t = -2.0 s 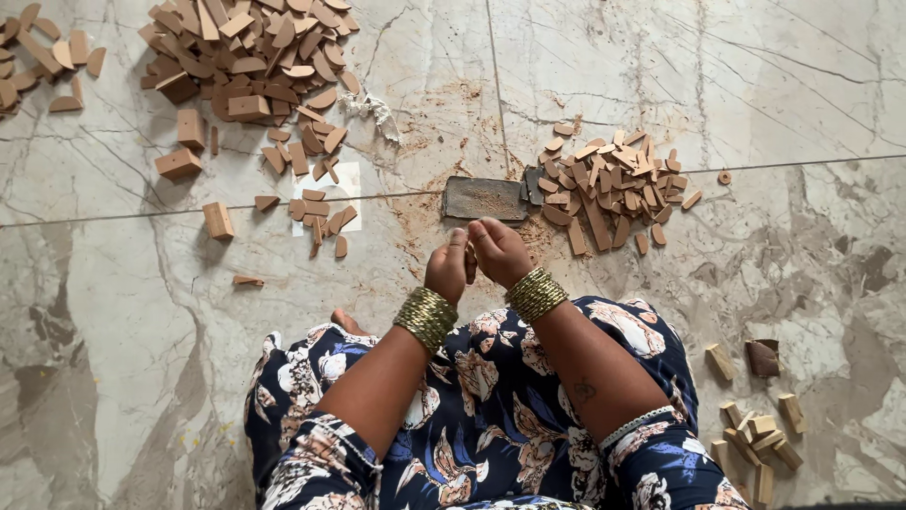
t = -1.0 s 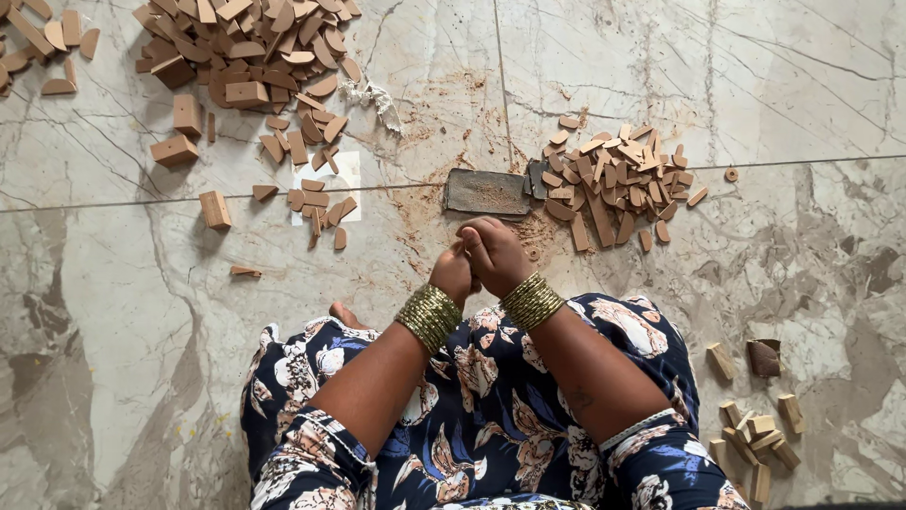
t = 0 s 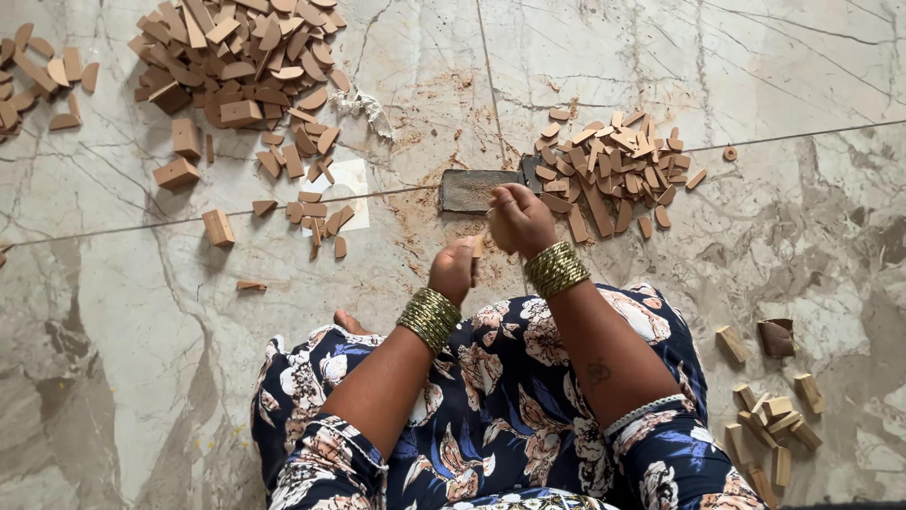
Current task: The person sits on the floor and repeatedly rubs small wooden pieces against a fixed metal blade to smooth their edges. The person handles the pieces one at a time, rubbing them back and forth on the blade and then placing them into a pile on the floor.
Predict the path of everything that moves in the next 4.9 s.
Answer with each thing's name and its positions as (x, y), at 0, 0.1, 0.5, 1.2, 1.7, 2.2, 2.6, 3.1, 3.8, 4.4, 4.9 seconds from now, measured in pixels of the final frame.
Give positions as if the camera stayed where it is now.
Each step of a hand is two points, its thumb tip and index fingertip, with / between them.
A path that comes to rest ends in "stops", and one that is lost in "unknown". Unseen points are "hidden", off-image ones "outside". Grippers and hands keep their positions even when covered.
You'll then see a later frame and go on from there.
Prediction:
small tan sandpaper piece: (500, 231) (487, 242) (500, 239) (498, 230) (502, 225) (506, 220) (503, 225) (490, 228) (503, 217) (487, 222) (475, 238)
small flat wooden piece: (477, 245) (470, 247) (481, 247) (497, 254) hidden hidden hidden hidden hidden hidden hidden
small rounded wooden piece: (340, 246) (340, 246) (340, 246) (340, 246) (340, 246) (372, 245) (398, 244) (431, 243) (483, 241) (484, 249) (466, 247)
left hand: (470, 242)/(481, 252) (466, 241)/(477, 251) (468, 239)/(475, 258) (483, 244)/(480, 270) (476, 236)/(492, 236) (376, 176)/(384, 178) (354, 237)/(345, 244) (434, 220)/(441, 231) (473, 241)/(480, 246) (473, 243)/(484, 246) (470, 235)/(482, 243)
right hand: (493, 196)/(488, 198) (479, 209)/(474, 207) (491, 203)/(491, 206) (494, 196)/(490, 201) (522, 182)/(522, 186) (497, 215)/(504, 204) (488, 223)/(496, 215) (488, 194)/(478, 192) (502, 183)/(491, 195) (487, 197)/(480, 204) (470, 215)/(472, 215)

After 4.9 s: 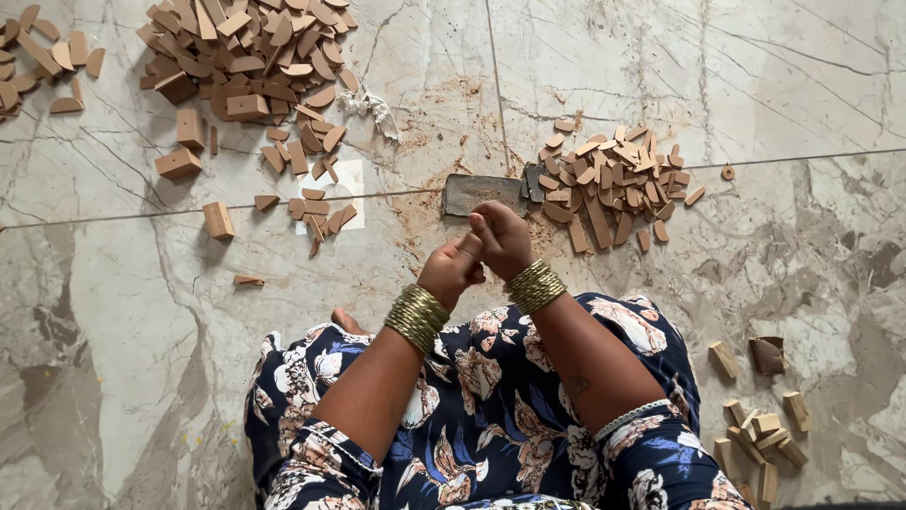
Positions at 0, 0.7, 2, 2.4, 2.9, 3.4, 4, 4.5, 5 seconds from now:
small tan sandpaper piece: (474, 244) (480, 248) (497, 234) (491, 238) (483, 243) (474, 249) (487, 239) (496, 231) (490, 240)
right hand: (471, 221)/(472, 221) (474, 221)/(470, 215) (491, 202)/(489, 204) (465, 228)/(464, 225) (468, 232)/(466, 229) (478, 218)/(474, 217) (473, 219)/(469, 221) (496, 196)/(493, 204) (467, 224)/(469, 220)

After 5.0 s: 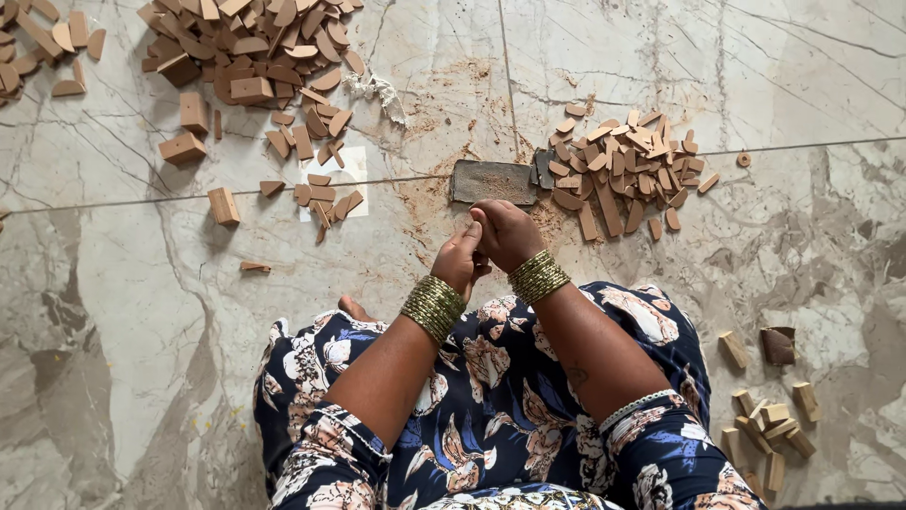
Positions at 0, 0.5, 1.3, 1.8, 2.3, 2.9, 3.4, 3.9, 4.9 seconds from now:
long flat wooden piece: (353, 200) (353, 200) (353, 200) (353, 200) (353, 200) (359, 210) (381, 250) (493, 247) hidden
curved flat wooden piece: (341, 208) (341, 208) (341, 208) (341, 208) (341, 208) (345, 218) (367, 238) stops
left hand: (474, 222)/(486, 232) (468, 228)/(476, 225) (454, 196)/(458, 189) (437, 184)/(443, 172) (463, 190)/(469, 182) (496, 184)/(506, 175) (507, 189)/(518, 184) (504, 193)/(510, 187) (479, 231)/(505, 233)
right hand: (475, 211)/(477, 207) (489, 198)/(490, 198) (520, 202)/(518, 192) (481, 223)/(483, 209) (588, 161)/(597, 156) (403, 228)/(379, 208) (403, 247)/(406, 244) (510, 251)/(509, 241) (481, 211)/(484, 221)

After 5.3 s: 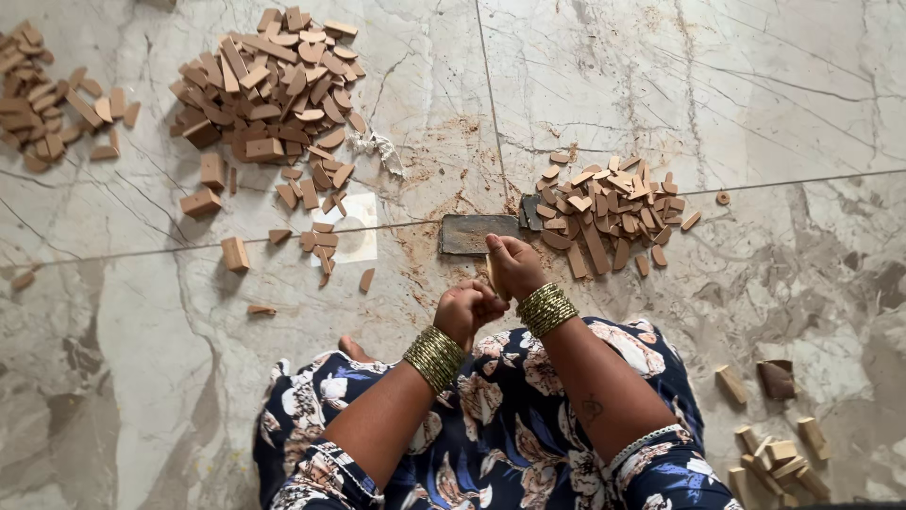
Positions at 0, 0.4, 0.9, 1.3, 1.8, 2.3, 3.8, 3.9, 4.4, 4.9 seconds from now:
small tan sandpaper piece: (494, 273) (505, 262) (519, 248) (494, 265) (491, 275) (497, 268) (530, 246) (512, 267) (519, 268) hidden
long flat wooden piece: hidden hidden (505, 282) (492, 295) (483, 291) (490, 277) (495, 271) (492, 267) (496, 285) (493, 284)
left hand: (478, 286)/(492, 292) (489, 290)/(493, 305) (488, 285)/(480, 310) (483, 283)/(478, 310) (482, 283)/(476, 306) (487, 288)/(486, 308) (507, 275)/(505, 283) (499, 270)/(502, 268) (495, 276)/(511, 267) (486, 268)/(505, 273)
right hand: (494, 234)/(488, 251) (474, 259)/(474, 259) (526, 217)/(519, 231) (504, 246)/(498, 251) (505, 246)/(497, 255) (507, 235)/(500, 243) (536, 217)/(524, 224) (520, 234)/(510, 241) (525, 227)/(522, 232) (493, 253)/(494, 255)

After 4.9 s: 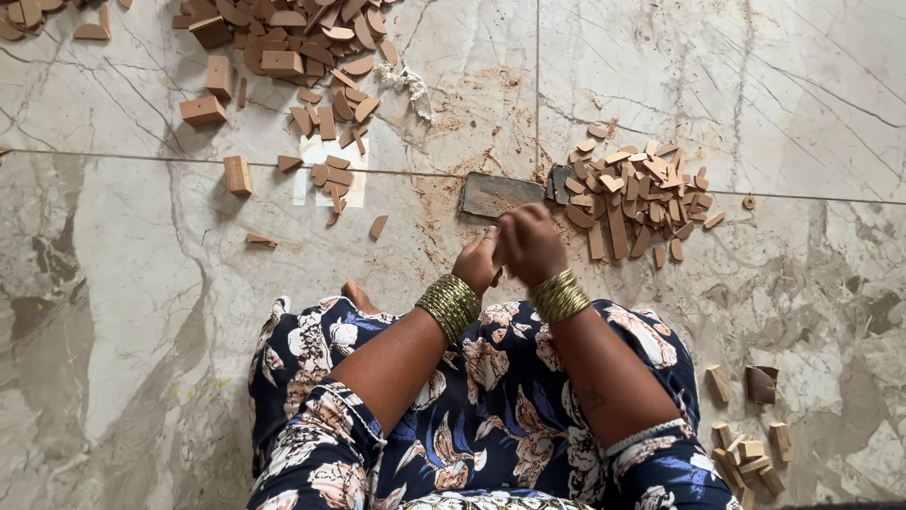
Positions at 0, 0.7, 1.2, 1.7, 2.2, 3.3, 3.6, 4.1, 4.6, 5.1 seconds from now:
small tan sandpaper piece: hidden hidden hidden hidden (511, 255) hidden hidden (537, 277) (503, 235) (537, 218)
curved flat wooden piece: (378, 227) (378, 227) (378, 227) (378, 227) (378, 227) hidden hidden hidden (491, 257) (497, 232)
left hand: (494, 234)/(512, 242) (495, 240)/(513, 232) (487, 234)/(503, 233) (485, 236)/(494, 233) (494, 229)/(499, 228) (561, 240)/(567, 231) (554, 227)/(559, 219) (527, 255)/(520, 265) (488, 249)/(498, 247) (496, 237)/(506, 237)
right hand: (507, 220)/(505, 222) (527, 201)/(526, 208) (505, 216)/(507, 222) (490, 226)/(491, 225) (509, 217)/(505, 222) (404, 250)/(394, 223) (447, 260)/(439, 249) (531, 256)/(526, 247) (514, 219)/(507, 212) (539, 183)/(525, 197)

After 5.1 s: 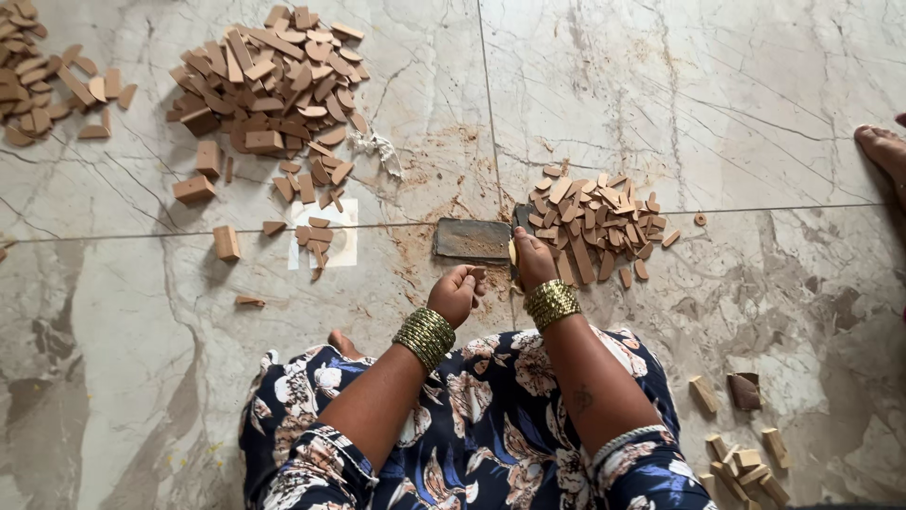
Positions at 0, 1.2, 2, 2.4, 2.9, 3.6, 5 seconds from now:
small tan sandpaper piece: (512, 255) (491, 258) hidden hidden hidden hidden hidden
curved flat wooden piece: (477, 272) hidden hidden hidden (479, 261) hidden (493, 290)
right hand: (510, 223)/(499, 237) (479, 255)/(468, 249) (482, 254)/(473, 249) (472, 267)/(468, 247) (489, 251)/(485, 237) (466, 276)/(456, 261) (501, 240)/(492, 227)

